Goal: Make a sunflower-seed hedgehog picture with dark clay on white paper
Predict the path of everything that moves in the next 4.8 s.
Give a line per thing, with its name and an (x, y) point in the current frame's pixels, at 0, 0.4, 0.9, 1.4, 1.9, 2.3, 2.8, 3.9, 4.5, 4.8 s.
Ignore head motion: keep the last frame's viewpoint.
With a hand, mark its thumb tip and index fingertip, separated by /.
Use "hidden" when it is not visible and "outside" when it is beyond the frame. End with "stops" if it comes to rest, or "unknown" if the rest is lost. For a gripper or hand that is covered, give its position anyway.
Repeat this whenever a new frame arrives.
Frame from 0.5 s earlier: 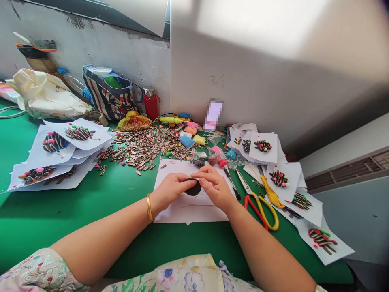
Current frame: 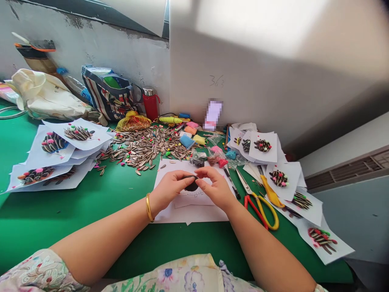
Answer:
left hand: (197, 178)/(198, 180) (198, 181)/(194, 177) (196, 179)/(195, 178) (195, 178)/(194, 177) (195, 178)/(194, 178) (194, 175)/(191, 176) (195, 177)/(196, 179) (197, 179)/(193, 179) stops

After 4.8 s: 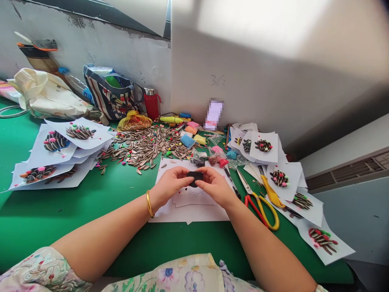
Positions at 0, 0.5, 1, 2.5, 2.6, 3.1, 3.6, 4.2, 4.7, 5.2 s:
dark clay disc: (195, 178) (192, 178) (192, 178) (195, 182) (196, 181) (194, 175) (195, 180) (196, 186) stops
left hand: (196, 179)/(192, 177) (196, 177)/(194, 178) (197, 177)/(192, 178) (194, 178)/(193, 179) (194, 178)/(192, 176) (193, 174)/(189, 167) (193, 180)/(194, 179) (190, 182)/(195, 181) (192, 187)/(195, 182) (194, 190)/(193, 182)
right hand: (195, 182)/(196, 172) (192, 191)/(194, 165) (193, 187)/(196, 163) (197, 179)/(195, 177) (199, 178)/(197, 177) (196, 183)/(197, 164) (198, 179)/(198, 177) (200, 183)/(196, 181) stops

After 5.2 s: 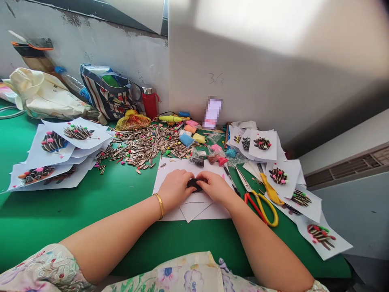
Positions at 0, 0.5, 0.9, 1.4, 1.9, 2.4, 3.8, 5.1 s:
left hand: (194, 188)/(193, 181) (194, 186)/(193, 179) (199, 195)/(202, 192) (196, 199)/(203, 191) (190, 204)/(198, 191) (196, 205)/(200, 191) (188, 206)/(197, 191) (185, 196)/(194, 177)
right hand: (199, 182)/(195, 182) (203, 183)/(200, 181) (204, 182)/(200, 181) (204, 176)/(202, 176) (207, 179)/(202, 176) (207, 180)/(202, 177) (201, 193)/(196, 181) (200, 200)/(193, 191)

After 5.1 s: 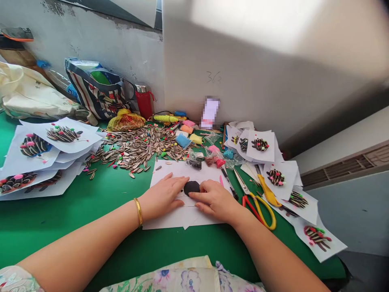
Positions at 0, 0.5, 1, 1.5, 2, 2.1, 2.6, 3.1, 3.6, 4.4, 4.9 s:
left hand: (181, 201)/(191, 181) (182, 201)/(191, 181) (182, 201)/(191, 181) (182, 201)/(191, 181) (183, 201)/(191, 181) (182, 201)/(191, 182) (182, 201)/(191, 182) (182, 202)/(190, 182) (182, 201)/(190, 181) (185, 200)/(196, 196) (185, 201)/(198, 197)
right hand: (197, 205)/(190, 195) (200, 201)/(193, 195) (196, 204)/(189, 196) (194, 204)/(186, 194) (191, 204)/(185, 193) (191, 205)/(185, 192) (191, 206)/(184, 193) (193, 202)/(186, 194) (195, 205)/(187, 198) (203, 202)/(195, 195) (205, 198)/(197, 191)

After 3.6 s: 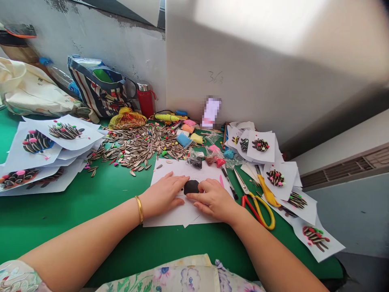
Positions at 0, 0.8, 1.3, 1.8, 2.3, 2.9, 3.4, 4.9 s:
left hand: (183, 200)/(191, 180) (185, 199)/(196, 195) (185, 200)/(198, 196) (185, 200)/(197, 197) (187, 200)/(198, 196) (186, 202)/(199, 195) (186, 202)/(198, 195) (184, 195)/(189, 175)
right hand: (195, 204)/(187, 196) (203, 201)/(195, 194) (205, 196)/(198, 189) (206, 194)/(199, 187) (205, 196)/(198, 190) (204, 193)/(198, 185) (202, 193)/(196, 184) (186, 201)/(184, 185)

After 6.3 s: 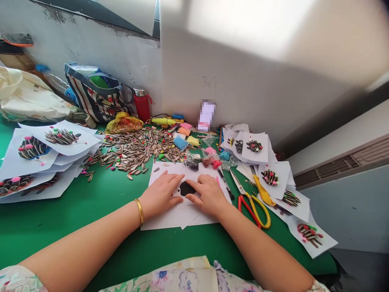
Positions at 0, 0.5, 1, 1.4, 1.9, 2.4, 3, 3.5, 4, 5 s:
right hand: (186, 196)/(187, 182) (190, 194)/(190, 181) (192, 194)/(190, 181) (192, 192)/(191, 179) (195, 193)/(192, 182) (188, 199)/(186, 183) (193, 204)/(189, 189) (198, 197)/(194, 184) (198, 197)/(193, 182) (202, 193)/(195, 188)

